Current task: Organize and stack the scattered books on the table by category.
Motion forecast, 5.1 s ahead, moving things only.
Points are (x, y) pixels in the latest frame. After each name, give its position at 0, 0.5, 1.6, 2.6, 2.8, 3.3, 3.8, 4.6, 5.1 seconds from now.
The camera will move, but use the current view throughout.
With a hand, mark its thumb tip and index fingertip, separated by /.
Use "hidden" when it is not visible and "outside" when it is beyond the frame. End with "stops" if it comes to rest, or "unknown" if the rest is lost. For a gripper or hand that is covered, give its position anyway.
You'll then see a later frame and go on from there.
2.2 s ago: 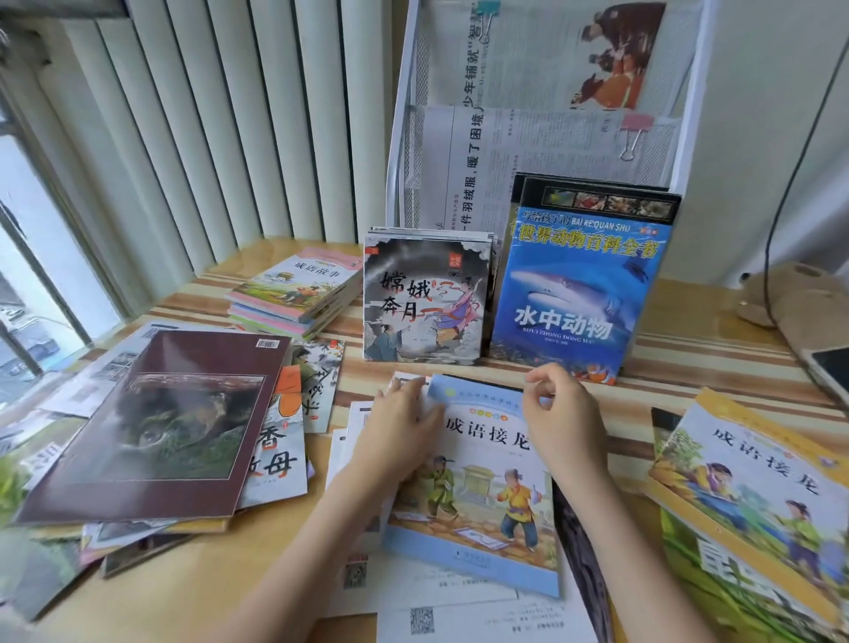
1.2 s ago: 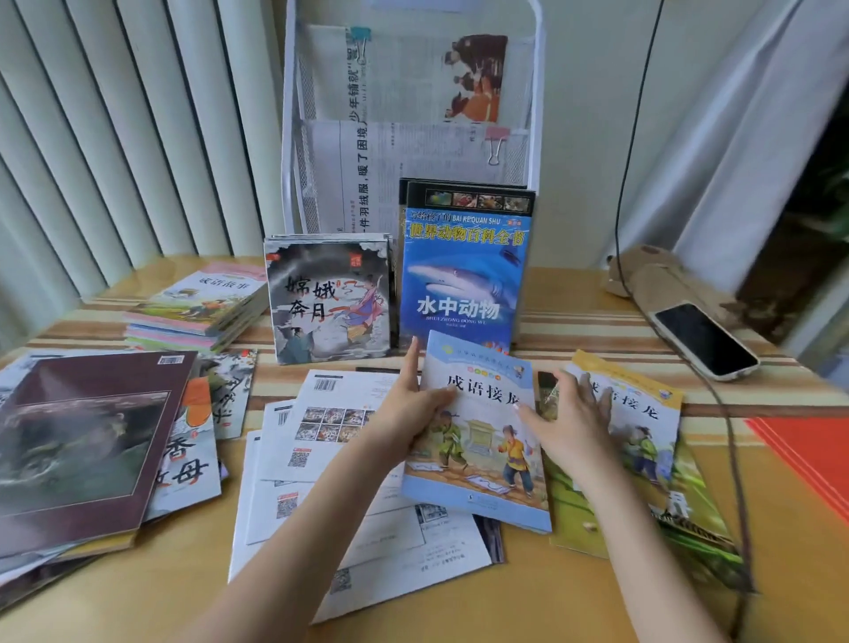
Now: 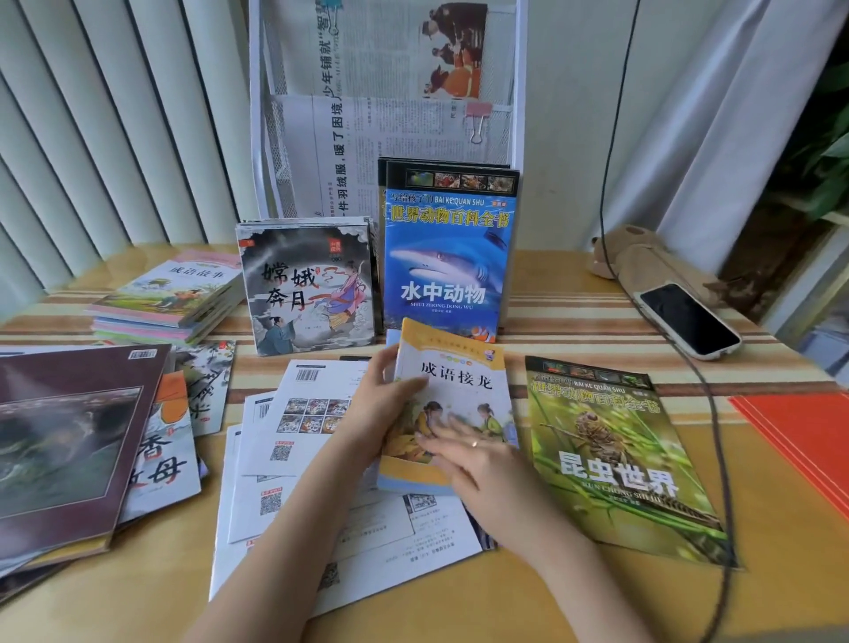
yellow idiom chain book: (451, 404) (371, 312) (187, 272) (172, 279) stops
bunch of Cowherd and Weaver Girl booklets: (325, 477) (325, 477) (325, 477) (280, 494) (302, 518) (331, 516) (323, 474) (403, 333) (402, 340)
left hand: (429, 374)/(419, 356) (356, 322)/(236, 237) (144, 282)/(143, 271) (281, 409)/(264, 380) (244, 423)/(243, 385) (289, 429)/(286, 393) (294, 414)/(283, 394) (340, 326)/(363, 338) (346, 348)/(344, 347)
right hand: (429, 452)/(413, 432) (392, 349)/(400, 325) (197, 279)/(235, 259) (350, 432)/(341, 391) (354, 451)/(340, 408) (373, 446)/(351, 418) (430, 410)/(382, 379) (444, 356)/(458, 328) (455, 368)/(473, 329)

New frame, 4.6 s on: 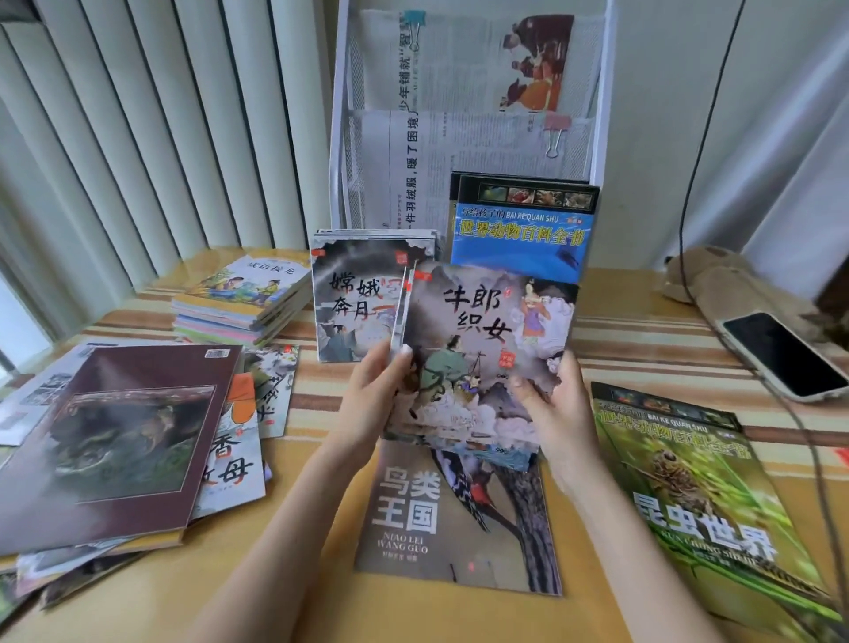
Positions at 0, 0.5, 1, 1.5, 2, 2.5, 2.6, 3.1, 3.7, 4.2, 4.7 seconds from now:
bunch of Cowherd and Weaver Girl booklets: (480, 358) (478, 365) (464, 383) (385, 294) (377, 300) (372, 298) stops
bird kingdom book: (458, 510) (458, 510) (458, 510) (458, 510) (458, 510) (458, 510) (458, 510) (458, 510) (476, 487) (479, 464) (417, 493)
green insect world book: (703, 504) (703, 504) (703, 504) (703, 504) (703, 504) (703, 504) (703, 504) (703, 504) (703, 504) (696, 498) (499, 491)
left hand: (405, 341)/(428, 355) (409, 363)/(406, 362) (433, 423)/(420, 405) (357, 320)/(319, 287) (368, 342)/(310, 302) (361, 345)/(305, 308) (362, 362)/(300, 312) (366, 369)/(362, 369) (447, 418)/(431, 368) (438, 407)/(449, 383) (445, 377)/(457, 388)
right hand: (509, 378)/(524, 350) (518, 391)/(540, 352) (484, 403)/(496, 379) (436, 305)/(445, 292) (419, 331)/(431, 326) (417, 341)/(427, 314) (413, 345)/(413, 339) (403, 362)/(395, 354) (481, 390)/(481, 375) (611, 447)/(593, 400) (448, 389)/(436, 355)

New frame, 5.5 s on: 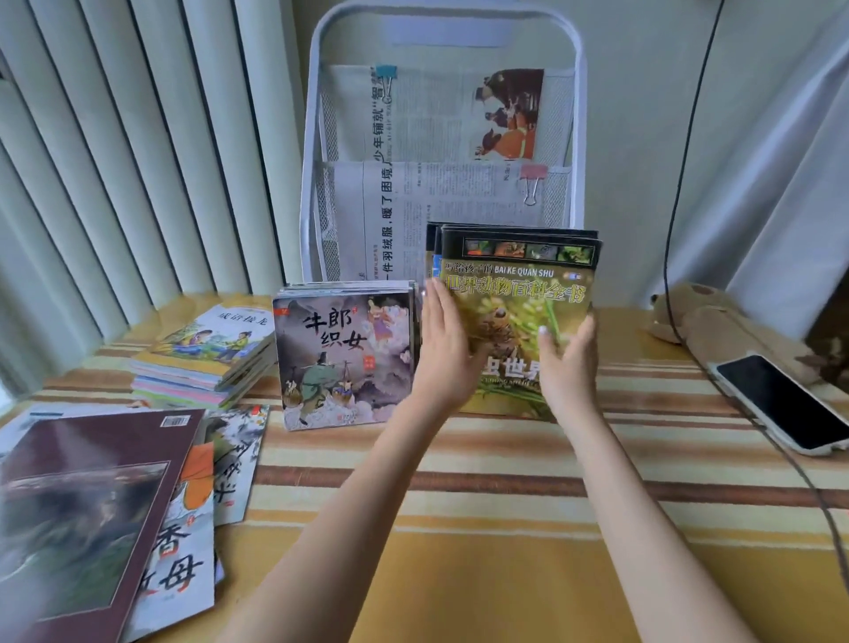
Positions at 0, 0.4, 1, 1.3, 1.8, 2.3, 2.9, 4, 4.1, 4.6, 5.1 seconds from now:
maroon reptile book: (80, 530) (80, 530) (80, 530) (69, 530) (72, 535) (116, 542) (364, 354) (501, 326) (503, 324) (487, 329) (487, 329)
Chenxiang picture book with orange figure: (179, 544) (179, 544) (179, 544) (179, 544) (179, 544) (179, 544) (179, 544) (179, 544) (179, 544) (109, 577) (108, 518)
left hand: (482, 342)/(433, 283) (474, 375)/(445, 331) (296, 433)/(289, 399) (72, 509)/outside outside (6, 532)/(6, 506) (234, 375)/(295, 393) (466, 430)/(445, 359) (434, 431)/(423, 370) outside outside
right hand: (542, 330)/(583, 312) (520, 366)/(573, 329) (354, 454)/(336, 408) (173, 521)/(169, 475) (213, 516)/(166, 481) (210, 518)/(150, 500) (398, 370)/(419, 347) (534, 357)/(571, 324) (509, 368)/(523, 330) outside/(61, 585) (92, 595)/(95, 527)

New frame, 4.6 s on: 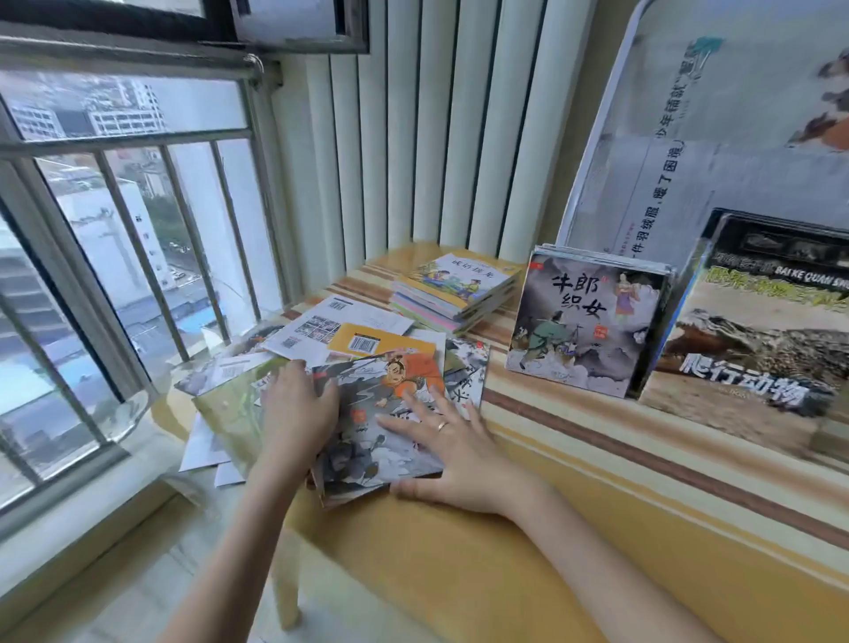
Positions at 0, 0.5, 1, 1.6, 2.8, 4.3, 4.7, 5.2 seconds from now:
Chenxiang picture book with orange figure: (382, 422) (403, 382) (394, 411) (460, 394) (587, 327) stops
yellow idiom stories book: (375, 345) (375, 345) (375, 345) (375, 345) (346, 402) (463, 281) (457, 293) (446, 272)
stack of pastel books: (448, 306) (448, 306) (448, 306) (448, 306) (448, 306) (448, 306) (436, 306) (433, 296)
left hand: (328, 379)/(304, 373) (328, 339)/(343, 334) (377, 374)/(365, 355) (430, 368)/(411, 342) (401, 347)/(397, 326) (426, 249)/(420, 252) (437, 249)/(419, 277) (453, 244)/(439, 267)
right hand: (389, 486)/(379, 410) (416, 420)/(407, 380) (419, 420)/(401, 401) (498, 383)/(499, 369) (444, 403)/(418, 369) (475, 280)/(505, 285) (467, 286)/(509, 283) (465, 260)/(498, 252)

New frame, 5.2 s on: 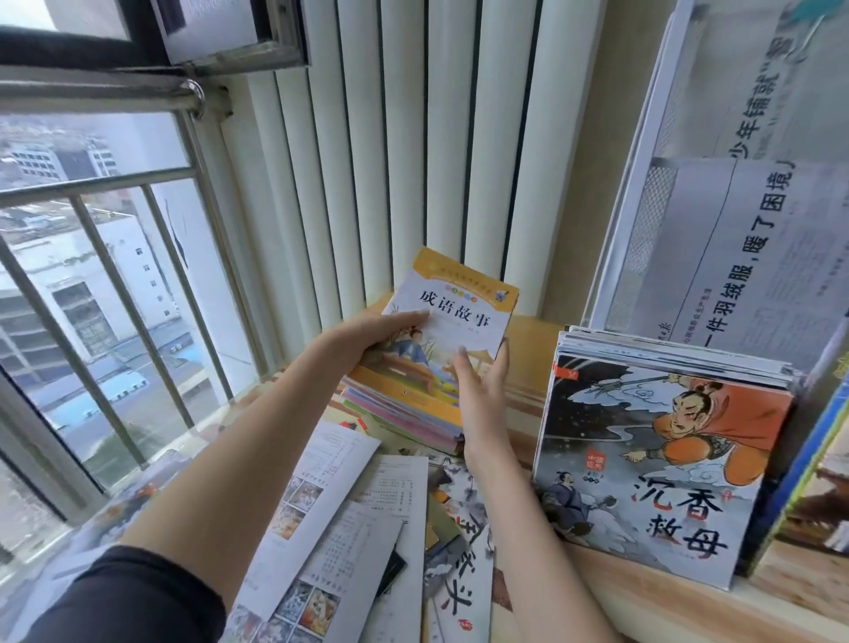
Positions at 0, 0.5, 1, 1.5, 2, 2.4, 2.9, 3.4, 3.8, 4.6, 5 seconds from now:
yellow idiom stories book: (435, 331) (356, 260) (628, 551) outside outside stops
stack of pastel books: (409, 408) (353, 421) outside outside outside stops
Monkey King booklets with white backs: (299, 504) (299, 504) (299, 504) (299, 504) (299, 504) (299, 504) (338, 471) (340, 478) (370, 547) (344, 535) (361, 522)
left hand: (435, 319)/(420, 345) (319, 254)/(305, 245) (660, 584)/(604, 571) outside outside/(674, 639) outside (264, 626)/(192, 554) outside/(163, 562) (205, 627)/(181, 551) (190, 592)/(210, 534) (251, 584)/(266, 574)
right hand: (454, 346)/(500, 326) (384, 298)/(438, 257) outside/(847, 568) outside outside (283, 631)/(319, 533) (332, 571)/(401, 480) (353, 582)/(380, 506) outside/(394, 580) outside/(343, 606) (387, 642)/(401, 583)

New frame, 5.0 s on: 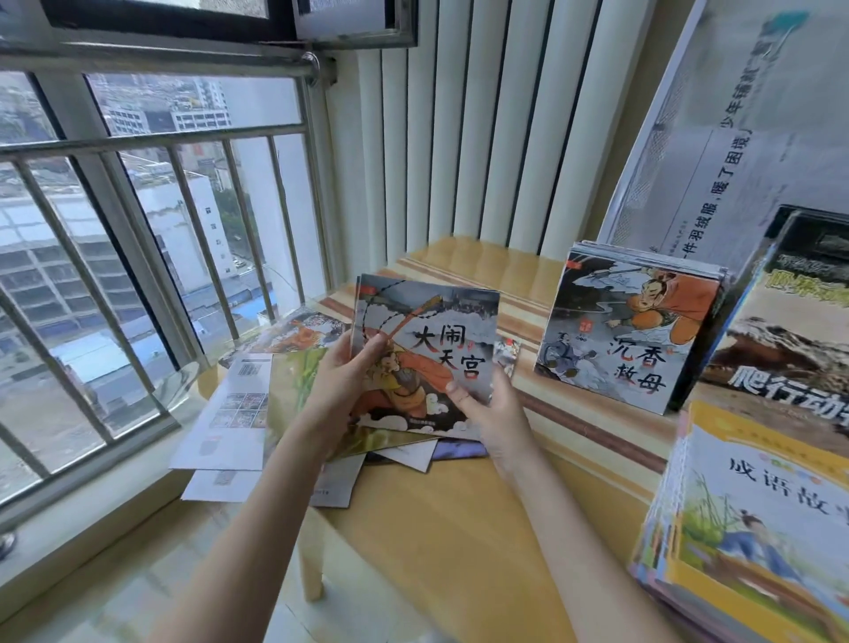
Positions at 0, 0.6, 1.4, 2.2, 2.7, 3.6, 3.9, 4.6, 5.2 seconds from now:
Monkey King booklets with white backs: (424, 358) (437, 377) (464, 375) (556, 349) (633, 327) stops
green insect world book: (312, 398) (331, 392) (309, 316) (451, 292) (526, 279) (826, 360) (802, 358) (807, 336) (807, 336)
left hand: (381, 333)/(386, 334) (309, 364)/(280, 333) (262, 359)/(249, 345) unknown
right hand: (446, 378)/(456, 354) (472, 378)/(472, 365) (498, 372)/(511, 351) unknown

